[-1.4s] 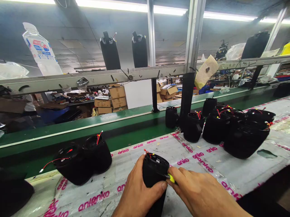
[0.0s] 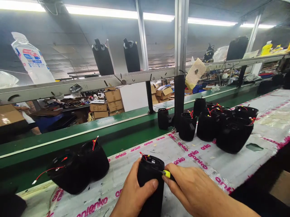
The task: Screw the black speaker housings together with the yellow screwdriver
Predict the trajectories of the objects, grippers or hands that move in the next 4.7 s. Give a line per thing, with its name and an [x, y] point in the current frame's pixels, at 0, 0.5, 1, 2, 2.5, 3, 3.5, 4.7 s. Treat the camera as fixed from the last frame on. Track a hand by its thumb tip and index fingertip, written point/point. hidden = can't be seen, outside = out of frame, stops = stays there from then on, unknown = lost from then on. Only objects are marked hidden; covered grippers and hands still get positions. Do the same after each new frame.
yellow and black hand tool: [167, 174] [168, 179] [169, 179] [171, 178] [172, 183] [173, 185] [173, 188] [175, 189]
black speaker housing: [151, 182] [153, 184] stops
left hand: [157, 179]/[151, 158] [163, 184]/[156, 164] [160, 182]/[150, 159] [162, 182]/[156, 165] [166, 187]/[159, 164] [165, 187]/[158, 165] [165, 191]/[156, 165] [165, 189]/[158, 167]
right hand: [167, 177]/[170, 183] [169, 180]/[171, 183] [177, 180]/[173, 183] [170, 178]/[175, 184] [173, 181]/[175, 187] [178, 182]/[177, 190] [180, 186]/[175, 190] [178, 187]/[177, 190]

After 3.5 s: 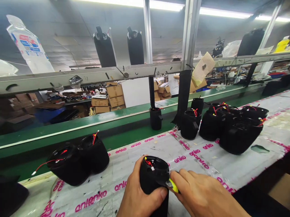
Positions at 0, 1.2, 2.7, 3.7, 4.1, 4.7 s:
yellow and black hand tool: [173, 186] [175, 187] [173, 176] [175, 180] [173, 178] [178, 184]
left hand: [165, 189]/[156, 162] [165, 187]/[158, 164] [162, 180]/[149, 154] [162, 181]/[146, 155] [165, 179]/[148, 155] [160, 186]/[155, 155]
right hand: [181, 184]/[175, 188] [178, 185]/[177, 188] [172, 179]/[176, 183] [186, 183]/[179, 187] [178, 183]/[179, 188] [177, 184]/[180, 189]

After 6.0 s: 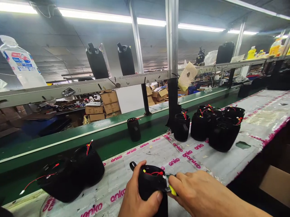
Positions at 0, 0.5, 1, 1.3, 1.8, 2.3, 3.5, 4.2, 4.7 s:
yellow and black hand tool: [172, 190] [172, 185] [166, 185] [160, 184] [158, 182] [158, 181] hidden [166, 181] [165, 182]
black speaker housing: [153, 190] [149, 189] [143, 182] [142, 182] [140, 180] [142, 180] [141, 183] [146, 185] [147, 184]
left hand: [154, 193]/[144, 163] [148, 182]/[144, 163] [150, 179]/[134, 154] [144, 176]/[132, 155] [144, 173]/[129, 157] [145, 173]/[130, 157] [146, 173]/[133, 155] [149, 182]/[140, 157] [149, 181]/[141, 159]
right hand: [181, 189]/[178, 195] [168, 185]/[169, 189] [164, 185]/[169, 190] [160, 183]/[162, 189] [159, 181]/[160, 185] [159, 180]/[160, 182] unknown

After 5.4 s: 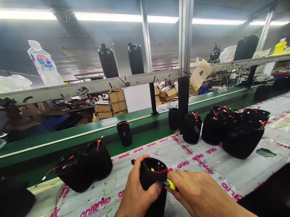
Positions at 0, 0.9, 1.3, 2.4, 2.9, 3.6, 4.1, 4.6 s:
yellow and black hand tool: [170, 184] [171, 186] [172, 187] [181, 176] [145, 151] [118, 133] [118, 130] [150, 138]
black speaker housing: [153, 184] [152, 184] [153, 184] [145, 184] [133, 194] [30, 214] [44, 199] [44, 199]
black speaker housing: [125, 133] [125, 133] [125, 133] [125, 133] [125, 133] [125, 133] [101, 141] [124, 170]
left hand: [159, 182]/[152, 159] [158, 179]/[148, 159] [159, 181]/[149, 159] [140, 165]/[139, 156] [134, 194]/[118, 167] [34, 202]/outside [39, 209]/outside unknown
right hand: [170, 183]/[172, 188] [176, 184]/[172, 186] [181, 184]/[174, 187] [173, 178]/[177, 188] unknown

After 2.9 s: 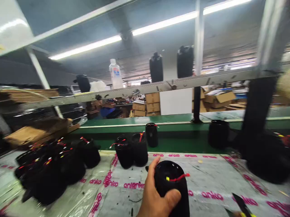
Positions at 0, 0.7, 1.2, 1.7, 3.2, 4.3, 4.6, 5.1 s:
yellow and black hand tool: [186, 156] [157, 129] [156, 127] [196, 144] [211, 197] [210, 196] [211, 196] [213, 201]
black speaker housing: [171, 188] [103, 163] [109, 157] stops
black speaker housing: [152, 134] [152, 134] [154, 136] [179, 171] [184, 188] [184, 189] [185, 190] [186, 192]
left hand: [175, 188]/[157, 158] [106, 157]/[90, 155] [107, 162]/[85, 158] unknown

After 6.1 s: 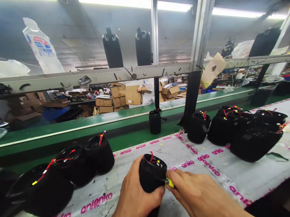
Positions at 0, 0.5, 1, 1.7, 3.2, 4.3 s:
black speaker housing: [152, 180] [153, 180] [151, 179] [154, 179] [154, 183] [157, 183]
left hand: [156, 186]/[151, 158] [158, 184]/[151, 158] [157, 181]/[146, 157] [160, 180]/[149, 157] [165, 186]/[157, 163] [169, 188]/[159, 162]
right hand: [175, 181]/[171, 186] [176, 183]/[171, 186] [182, 187]/[169, 181] [186, 192]/[175, 191] [172, 184]/[171, 186] [184, 184]/[175, 184]

